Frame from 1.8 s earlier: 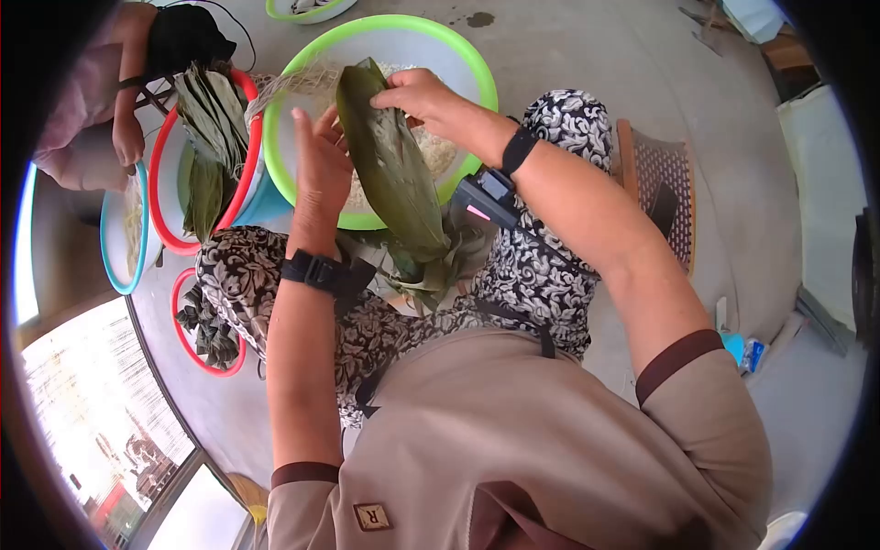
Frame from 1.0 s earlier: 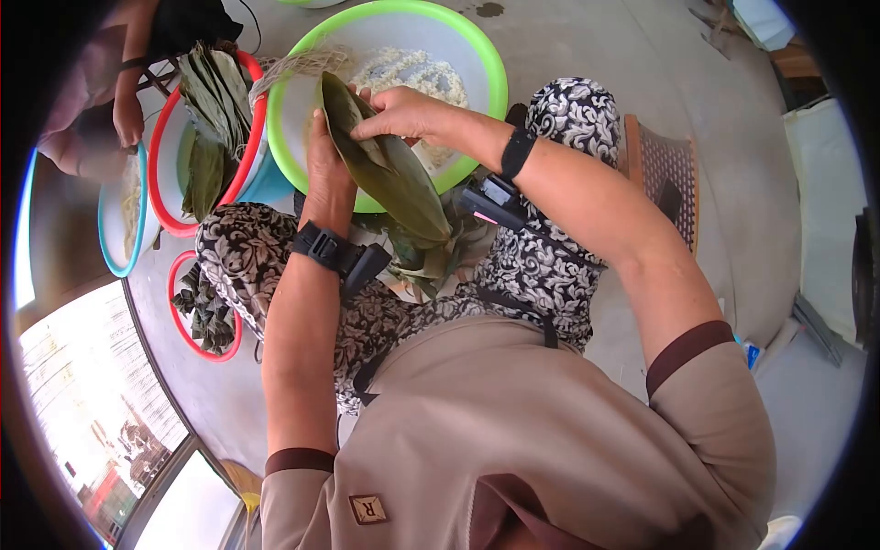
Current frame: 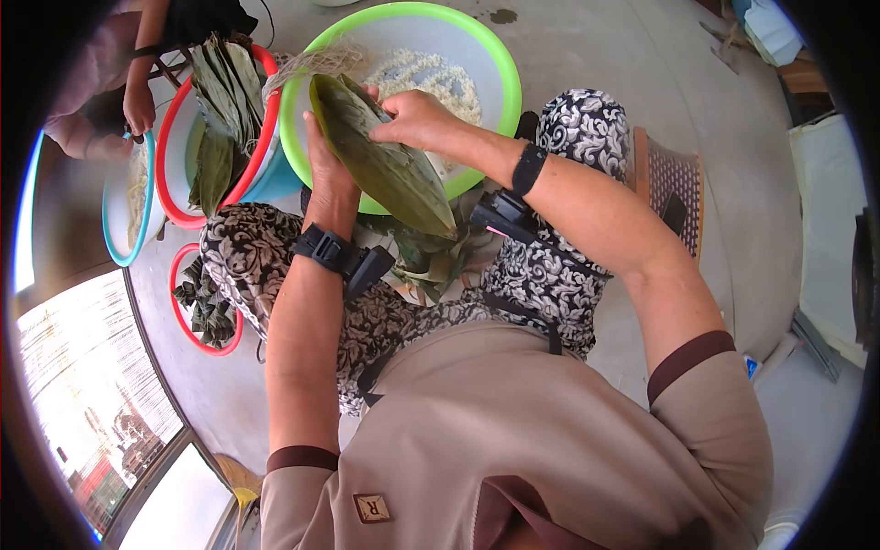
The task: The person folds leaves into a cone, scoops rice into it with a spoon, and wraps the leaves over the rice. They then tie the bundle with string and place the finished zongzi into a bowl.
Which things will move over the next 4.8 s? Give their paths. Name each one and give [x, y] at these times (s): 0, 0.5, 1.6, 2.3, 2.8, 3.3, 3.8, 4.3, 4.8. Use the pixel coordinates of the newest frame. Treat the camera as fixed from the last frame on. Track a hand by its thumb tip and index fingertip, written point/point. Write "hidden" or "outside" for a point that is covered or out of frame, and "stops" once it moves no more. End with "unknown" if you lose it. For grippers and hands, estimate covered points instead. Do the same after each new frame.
green bamboo leaf wrapper: [378, 151] [381, 150] [390, 154] [392, 154] [400, 162] [369, 167] [331, 192] stops
white plastic spoon: [437, 165] [437, 165] [437, 165] [437, 165] [437, 165] [437, 165] [397, 158] [407, 149] [417, 140]
left hand: [312, 104]/[350, 86] [309, 103]/[359, 87] [380, 117]/[369, 102] [345, 102]/[381, 97] [362, 99]/[390, 94] [330, 114]/[353, 102] [294, 132]/[309, 123] stops
right hand: [375, 137]/[383, 131] [379, 128]/[378, 124] [380, 101]/[393, 89] [385, 95]/[385, 87] [382, 112]/[389, 92] [395, 114]/[394, 105] [435, 168]/[420, 167] [436, 110]/[437, 113] [433, 124]/[428, 133]

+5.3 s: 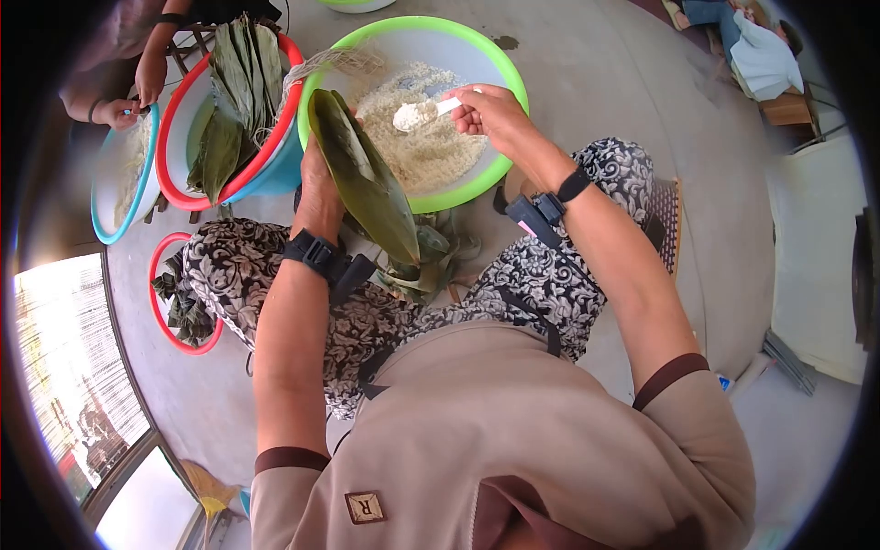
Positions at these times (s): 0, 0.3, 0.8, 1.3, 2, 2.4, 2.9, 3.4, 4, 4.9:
green bamboo leaf wrapper: [359, 173] [380, 173] [382, 178] [359, 188] [388, 183] [397, 183] [403, 187] [388, 188] [376, 186] [422, 189]
white plastic spoon: [424, 111] [393, 88] [402, 79] [432, 138] [412, 98] [385, 97] [392, 105] [474, 130] [445, 148] [466, 95]
left hand: [321, 116]/[346, 110] [335, 114]/[370, 109] [325, 115]/[369, 107] [310, 119]/[337, 110] [329, 125]/[365, 108] [337, 115]/[377, 101] [356, 106]/[388, 100] [348, 113]/[372, 105] [326, 119]/[349, 110] [385, 106]/[408, 104]
right hand: [456, 96]/[447, 104] [421, 68]/[409, 75] [418, 74]/[411, 64] [441, 126]/[433, 130] [449, 80]/[434, 84] [418, 90]/[406, 85] [420, 90]/[409, 90] [471, 114]/[466, 114] [458, 132]/[449, 138] [487, 81]/[473, 81]

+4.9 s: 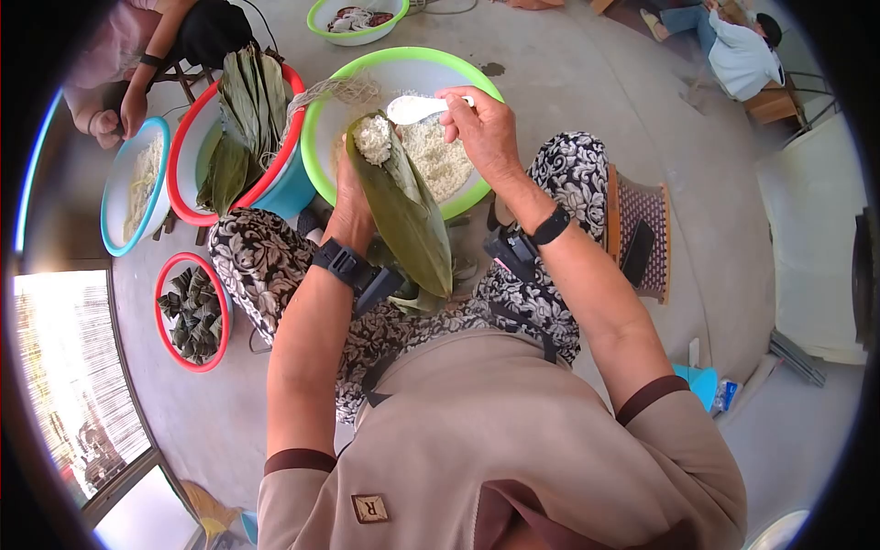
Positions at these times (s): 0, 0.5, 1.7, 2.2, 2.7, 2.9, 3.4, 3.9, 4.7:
green bamboo leaf wrapper: [400, 201] [402, 203] [367, 200] [378, 195] [399, 199] stops
white plastic spoon: [424, 107] [401, 118] [422, 160] [419, 133] [371, 121] [375, 113] [388, 115] [384, 118] [393, 110]
left hand: [366, 127]/[386, 124] [362, 129]/[383, 124] [305, 143]/[337, 128] [320, 145]/[344, 130] [347, 134]/[369, 123] [347, 129]/[369, 119] [349, 127]/[370, 120] [355, 126]/[375, 120] [353, 124]/[380, 119]
right hand: [451, 99]/[440, 100] [429, 108]/[418, 111] [425, 149]/[420, 152] [440, 123]/[430, 126] [391, 114]/[387, 109] [396, 107]/[392, 104] [419, 103]/[406, 108] [412, 106]/[399, 111] [422, 99]/[409, 103]

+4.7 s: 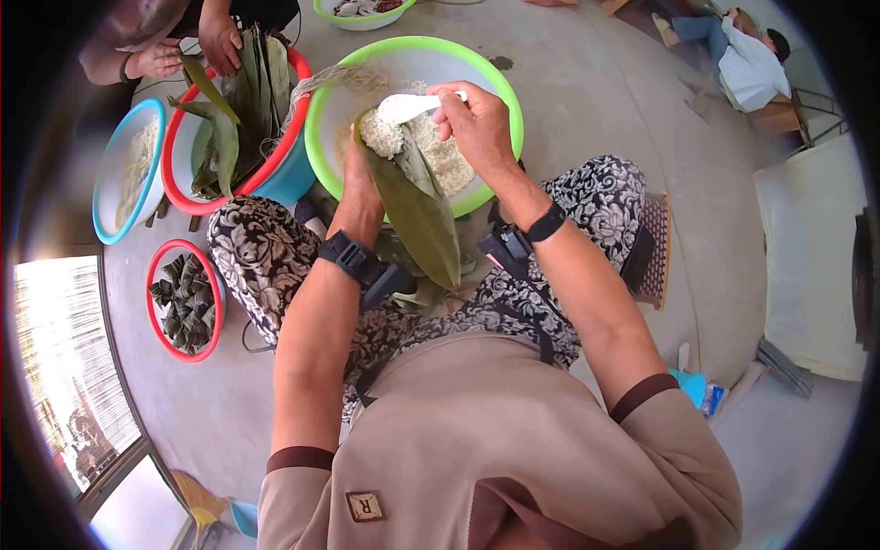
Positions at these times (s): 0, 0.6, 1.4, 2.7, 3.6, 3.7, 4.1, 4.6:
white plastic spoon: [414, 106] [437, 106] [417, 100] hidden hidden hidden hidden hidden
left hand: [367, 116]/[395, 111] [372, 116]/[392, 114] [372, 116]/[392, 115] [351, 84]/[418, 93] [351, 104]/[408, 106] stops
right hand: [446, 96]/[431, 99] [467, 109]/[456, 104] [453, 95]/[437, 96] [431, 78]/[425, 76] [423, 91]/[417, 91] [422, 92]/[418, 95] [432, 85]/[426, 99] [431, 92]/[423, 104]

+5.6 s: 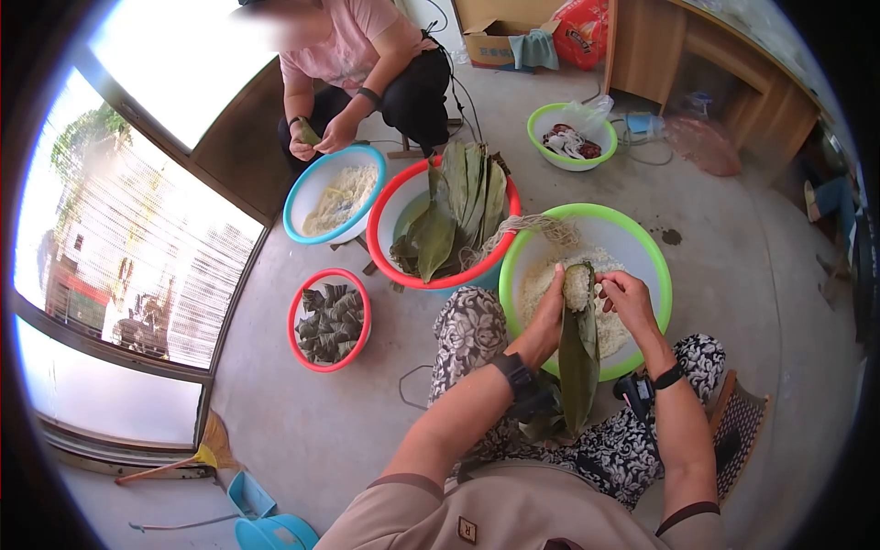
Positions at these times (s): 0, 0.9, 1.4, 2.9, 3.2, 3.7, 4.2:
green bamboo leaf wrapper: [579, 341] [576, 336] [573, 337] [568, 334] [568, 334] [567, 324] [568, 332]
left hand: [557, 264]/[592, 275] [555, 265]/[591, 275] [550, 265]/[585, 274] [543, 263]/[576, 272] [543, 263]/[577, 271] [536, 253]/[571, 258] [547, 253]/[574, 262]
right hand: [606, 283]/[598, 281] [606, 287]/[599, 287] [606, 291]/[600, 290] [603, 296]/[600, 299] [604, 297]/[599, 298] [596, 291]/[583, 316] [579, 315]/[582, 327]

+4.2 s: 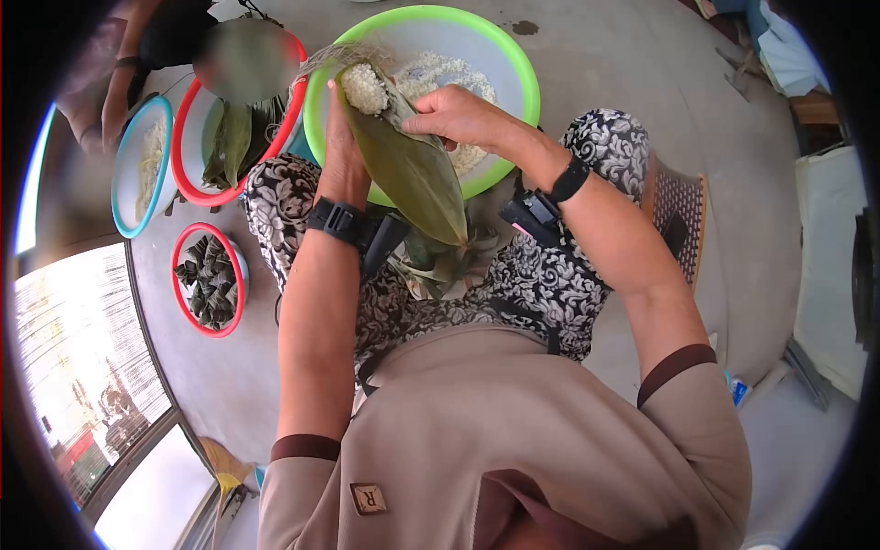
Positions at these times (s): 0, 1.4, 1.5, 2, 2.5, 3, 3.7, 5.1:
green bamboo leaf wrapper: [401, 154] [380, 101] [379, 95] [373, 42] [355, 29] [345, 29] [345, 29] [352, 33]
left hand: [335, 78]/[377, 72] [354, 71]/[389, 64] [345, 67]/[383, 56] [374, 57]/[392, 47] [358, 47]/[368, 40] [361, 57]/[369, 50] [353, 47]/[368, 48] [348, 53]/[371, 49]
right hand: [399, 127]/[414, 140] [401, 115]/[404, 93] [397, 101]/[400, 78] [398, 66]/[417, 66] [389, 56]/[407, 34] [369, 65]/[379, 43] [371, 63]/[381, 42] [380, 69]/[386, 47]

